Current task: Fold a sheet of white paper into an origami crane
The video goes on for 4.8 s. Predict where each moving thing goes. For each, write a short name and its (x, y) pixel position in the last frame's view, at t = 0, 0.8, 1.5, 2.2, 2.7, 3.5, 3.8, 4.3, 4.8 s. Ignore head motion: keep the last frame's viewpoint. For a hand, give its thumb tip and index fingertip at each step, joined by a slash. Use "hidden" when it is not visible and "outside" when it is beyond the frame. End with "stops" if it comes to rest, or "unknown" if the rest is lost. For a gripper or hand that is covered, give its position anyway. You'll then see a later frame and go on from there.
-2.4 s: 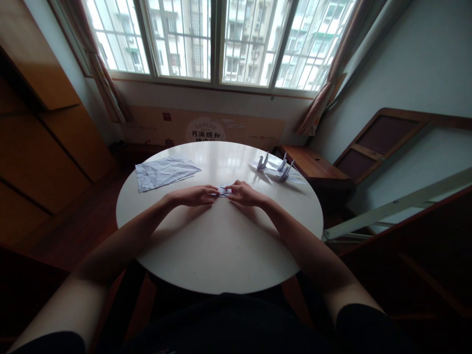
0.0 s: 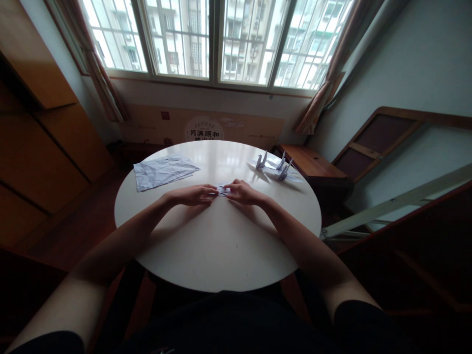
left hand: (211, 203)/(220, 196) (211, 202)/(220, 196) (210, 203)/(220, 195) (210, 203)/(219, 196) (211, 202)/(220, 194) (211, 191)/(216, 184) (215, 194)/(221, 191) (214, 200)/(221, 194) (214, 199)/(220, 193)

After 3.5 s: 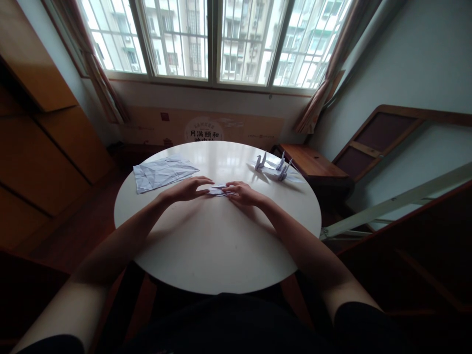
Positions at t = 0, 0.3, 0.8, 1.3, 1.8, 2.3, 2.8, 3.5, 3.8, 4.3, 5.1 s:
partly folded white origami paper: (220, 191) (220, 192) (221, 193) (220, 193) (222, 191) (223, 192) (224, 191) (226, 186) (227, 181) (228, 194) (218, 197)
left hand: (210, 192)/(215, 185) (214, 196)/(221, 192) (213, 202)/(220, 195) (213, 200)/(219, 194) (214, 201)/(221, 196) (214, 201)/(223, 195) (215, 199)/(224, 192) (215, 199)/(225, 187) (215, 192)/(223, 175) (216, 201)/(226, 195) (216, 202)/(219, 195)
right hand: (227, 196)/(221, 191) (224, 199)/(220, 193) (224, 198)/(221, 195) (221, 199)/(219, 194) (229, 200)/(222, 196) (234, 201)/(219, 193) (236, 198)/(219, 188) (235, 193)/(224, 180) (232, 182)/(228, 174) (228, 189)/(228, 192) (222, 198)/(219, 199)

